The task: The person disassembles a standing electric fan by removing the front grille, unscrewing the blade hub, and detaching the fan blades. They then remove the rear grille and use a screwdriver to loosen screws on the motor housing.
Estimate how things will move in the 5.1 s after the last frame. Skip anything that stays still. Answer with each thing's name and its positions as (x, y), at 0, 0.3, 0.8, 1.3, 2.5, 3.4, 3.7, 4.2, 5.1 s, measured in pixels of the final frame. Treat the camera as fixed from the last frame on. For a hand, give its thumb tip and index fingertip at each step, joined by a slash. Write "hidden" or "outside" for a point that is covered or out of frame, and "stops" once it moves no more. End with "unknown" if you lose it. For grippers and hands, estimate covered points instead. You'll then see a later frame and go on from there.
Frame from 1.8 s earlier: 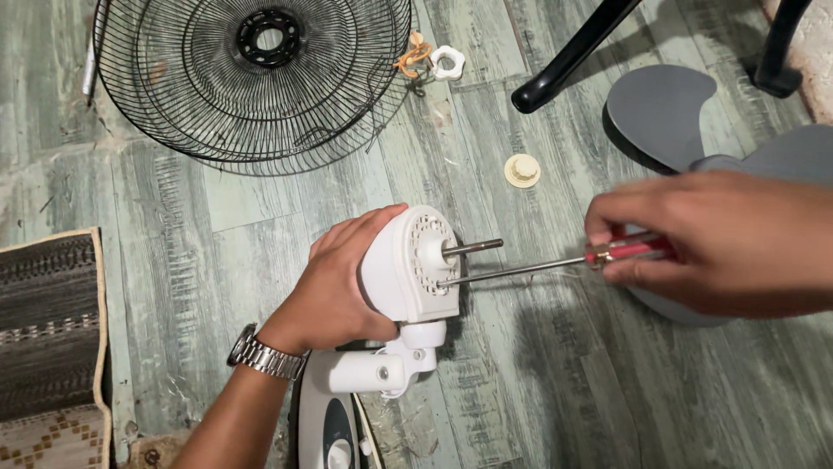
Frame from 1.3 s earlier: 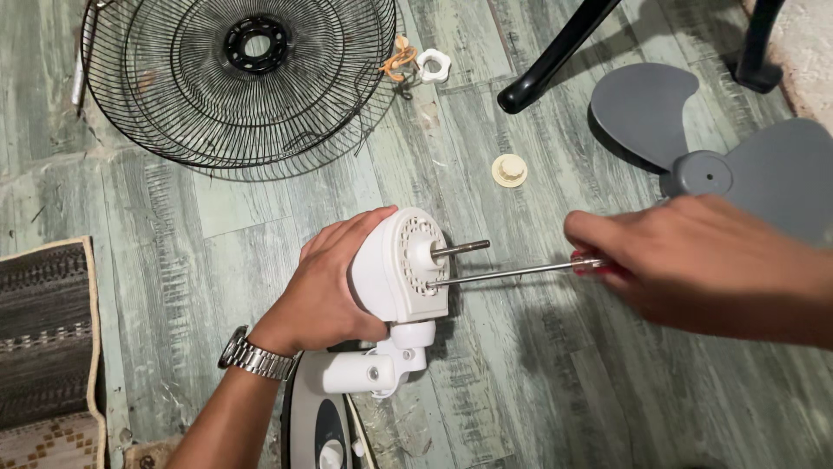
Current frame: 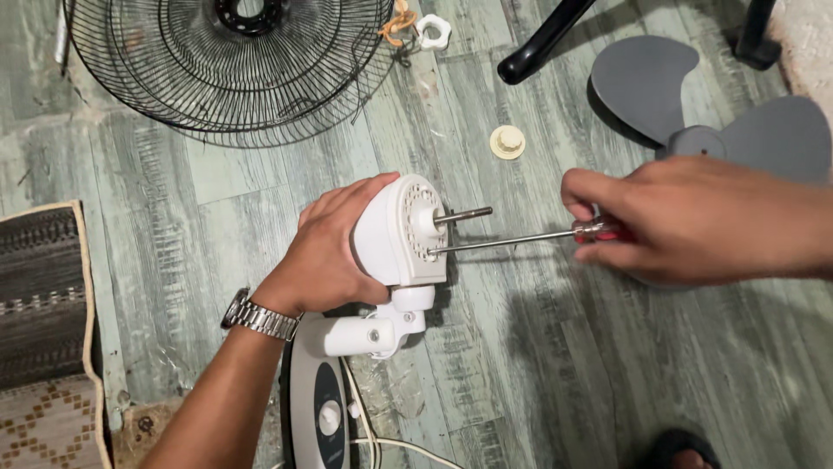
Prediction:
white fan motor housing with stand: (398, 234) (398, 231) (396, 229) (397, 230) (393, 222) (374, 210) (368, 209) (366, 212) (366, 217)
red-handled screwdriver: (583, 232) (580, 229) (578, 219) (579, 214) (573, 217) (499, 133) (463, 126) (451, 107) (395, 51)
small metal screw: (431, 251) (430, 248) (429, 247) (429, 246) (425, 237) (398, 205) (376, 203) (364, 211) hidden
left hand: (384, 294)/(394, 175) (382, 293)/(395, 173) (381, 293)/(392, 171) (379, 290)/(391, 170) (373, 285)/(384, 165) (356, 276)/(355, 155) (352, 276)/(344, 154) stops
right hand: (608, 247)/(620, 227) (601, 239)/(597, 221) (614, 233)/(601, 209) (610, 232)/(600, 205) (607, 230)/(598, 206) (559, 90)/(537, 23) (451, 80)/(436, 60) (434, 25)/outside outside

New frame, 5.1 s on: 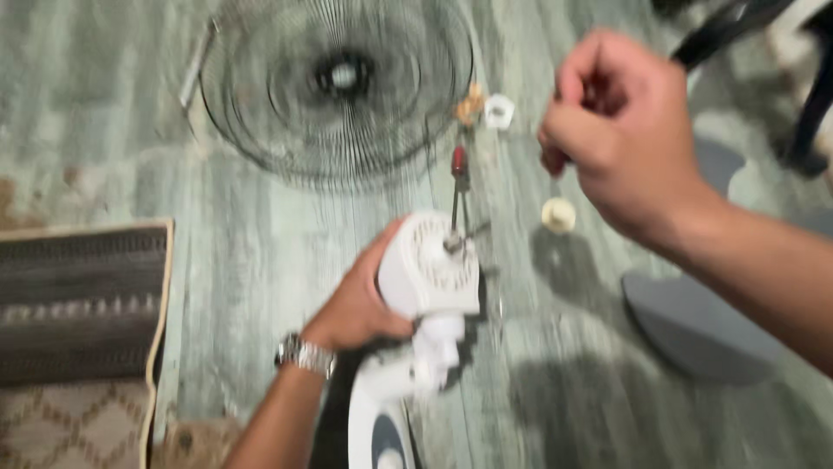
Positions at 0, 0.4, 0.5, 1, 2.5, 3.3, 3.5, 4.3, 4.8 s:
white fan motor housing with stand: (428, 267) (429, 259) (431, 261) (430, 266) (435, 262) (439, 263) (445, 264) (439, 261) (436, 266)
red-handled screwdriver: (458, 176) (458, 176) (458, 176) (458, 176) (458, 176) (458, 176) (471, 127) (814, 146) hidden
left hand: (412, 324)/(416, 214) (412, 315)/(411, 207) (414, 318)/(414, 209) (416, 323)/(418, 213) (415, 317)/(423, 213) (419, 318)/(426, 212) (424, 321)/(432, 214) (423, 315)/(440, 213) (421, 320)/(434, 218)
right hand: (549, 107)/(570, 103) (552, 154)/(551, 157) (545, 172)/(540, 172) (462, 270)/(461, 243) (568, 261)/(571, 256) (482, 157)/(504, 163) (462, 165)/(478, 167) (571, 163)/(586, 157) (614, 140)/(583, 183)

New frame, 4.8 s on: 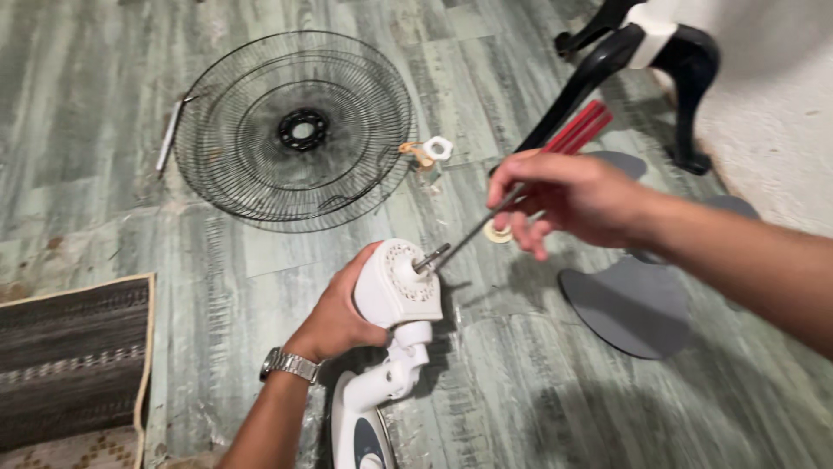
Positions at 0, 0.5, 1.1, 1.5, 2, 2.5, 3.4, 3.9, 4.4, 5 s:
red-handled screwdriver: (531, 179) (488, 206) (481, 197) (456, 192) (454, 199) (417, 189) (429, 187) (388, 187) (359, 200) (410, 215)
left hand: (388, 336)/(392, 245) (383, 350)/(381, 254) (379, 350)/(389, 258) (376, 344)/(391, 256) (377, 346)/(392, 255) (379, 353)/(389, 255) (374, 303)/(384, 251) (369, 292)/(372, 250) (370, 293)/(371, 250) (376, 296)/(374, 255)
right hand: (513, 167)/(498, 202) (502, 239)/(497, 228) (525, 190)/(515, 186) (508, 191)/(500, 185) (502, 188)/(489, 183) (421, 153)/(409, 177) (448, 100)/(462, 161) (435, 132)/(447, 189) (391, 131)/(438, 170) (482, 102)/(465, 169)

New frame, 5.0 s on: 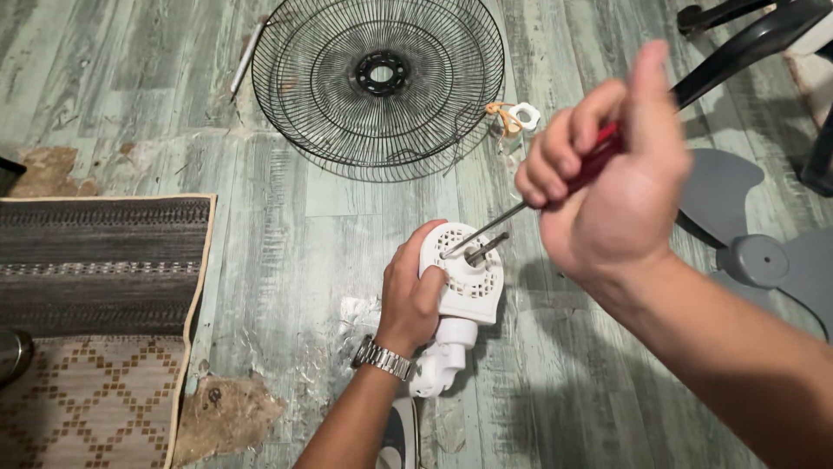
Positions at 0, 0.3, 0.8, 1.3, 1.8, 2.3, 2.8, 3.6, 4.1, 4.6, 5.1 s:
white fan motor housing with stand: (461, 275) (456, 279) (461, 274) (459, 258) (456, 258) (467, 277) (467, 288) (473, 291) (471, 282) (464, 281) (462, 278)
red-handled screwdriver: (544, 193) (517, 214) (512, 188) (498, 166) (495, 141) (497, 149) (505, 160) (521, 150) (515, 156) (518, 180) (512, 157)
left hand: (436, 270)/(438, 227) (426, 271)/(435, 229) (434, 272)/(436, 227) (433, 269)/(434, 222) (429, 261)/(438, 217) (431, 266)/(439, 227) (435, 268)/(434, 229) (448, 280)/(432, 227) (443, 270)/(436, 224) (440, 268)/(432, 223) (434, 263)/(435, 205)
right hand: (644, 68)/(595, 149) (543, 104)/(583, 195) (513, 167)/(553, 145) (501, 136)/(498, 120) (496, 88)/(492, 119) (503, 100)/(501, 117) (517, 145)/(510, 114) (533, 91)/(524, 80) (529, 119)/(511, 115) (574, 143)/(524, 132) (531, 137)/(502, 95)

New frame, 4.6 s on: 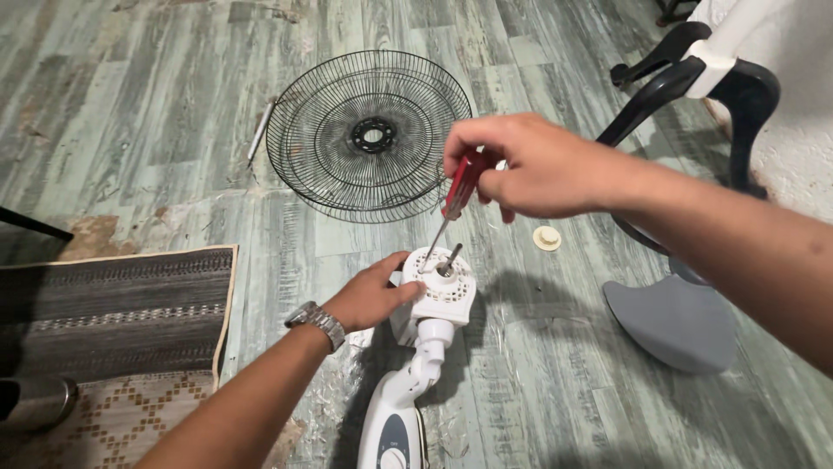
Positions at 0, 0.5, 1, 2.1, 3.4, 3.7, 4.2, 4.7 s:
white fan motor housing with stand: (435, 292) (430, 287) (435, 299) (435, 299) (435, 299) (435, 299) (495, 338) (508, 331)
red-handled screwdriver: (453, 208) (450, 194) (442, 196) (442, 191) (446, 195) (443, 200) (483, 223) (530, 189)
left hand: (420, 288)/(413, 254) (414, 284)/(412, 238) (428, 260)/(425, 249) (432, 257)/(414, 247) (434, 251)/(433, 242) (443, 262)/(424, 250) (474, 340)/(466, 264) (467, 374)/(499, 286)
right hand: (484, 182)/(453, 177) (461, 180)/(438, 155) (425, 175)/(427, 156) (431, 180)/(428, 147) (439, 185)/(433, 150) (441, 194)/(432, 162) (485, 222)/(478, 200) (517, 185)/(517, 159)

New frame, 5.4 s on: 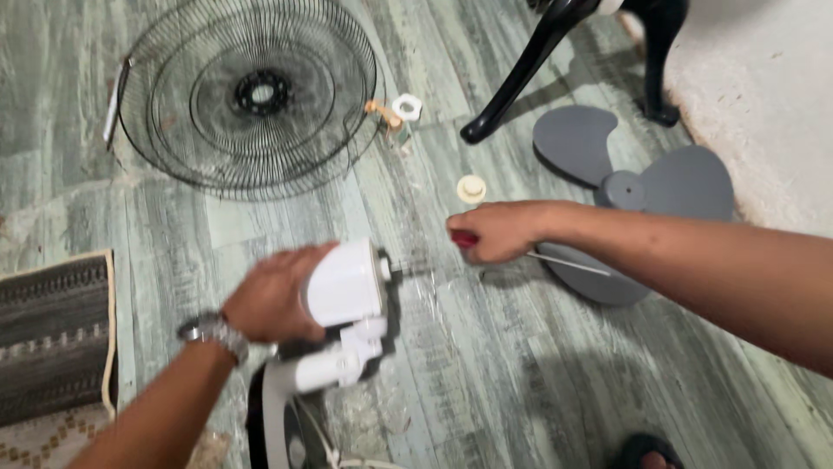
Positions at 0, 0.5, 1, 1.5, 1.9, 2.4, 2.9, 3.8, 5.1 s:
white fan motor housing with stand: (344, 284) (340, 308) (340, 308) (340, 308) (340, 308) (340, 308) (341, 301) (413, 298) (350, 280)
red-handled screwdriver: (501, 248) (441, 179) (382, 175) (383, 181) (382, 186) (394, 178) (446, 158) (448, 130) (396, 156)
left hand: (326, 339)/(335, 241) (453, 214)/(458, 230) (388, 203)/(396, 223) (382, 207)/(389, 228) (380, 210)/(386, 230) (389, 209)/(395, 224) (373, 316)/(370, 221) (435, 341)/(385, 241) (407, 301)/(360, 232)
right hand: (473, 257)/(467, 244) (431, 158)/(434, 141) (516, 342)/(505, 324) (488, 255)/(486, 259) (480, 243)/(478, 243) (465, 177)/(463, 182) (436, 108)/(450, 128) (439, 72)/(451, 94) (390, 109)/(399, 118)

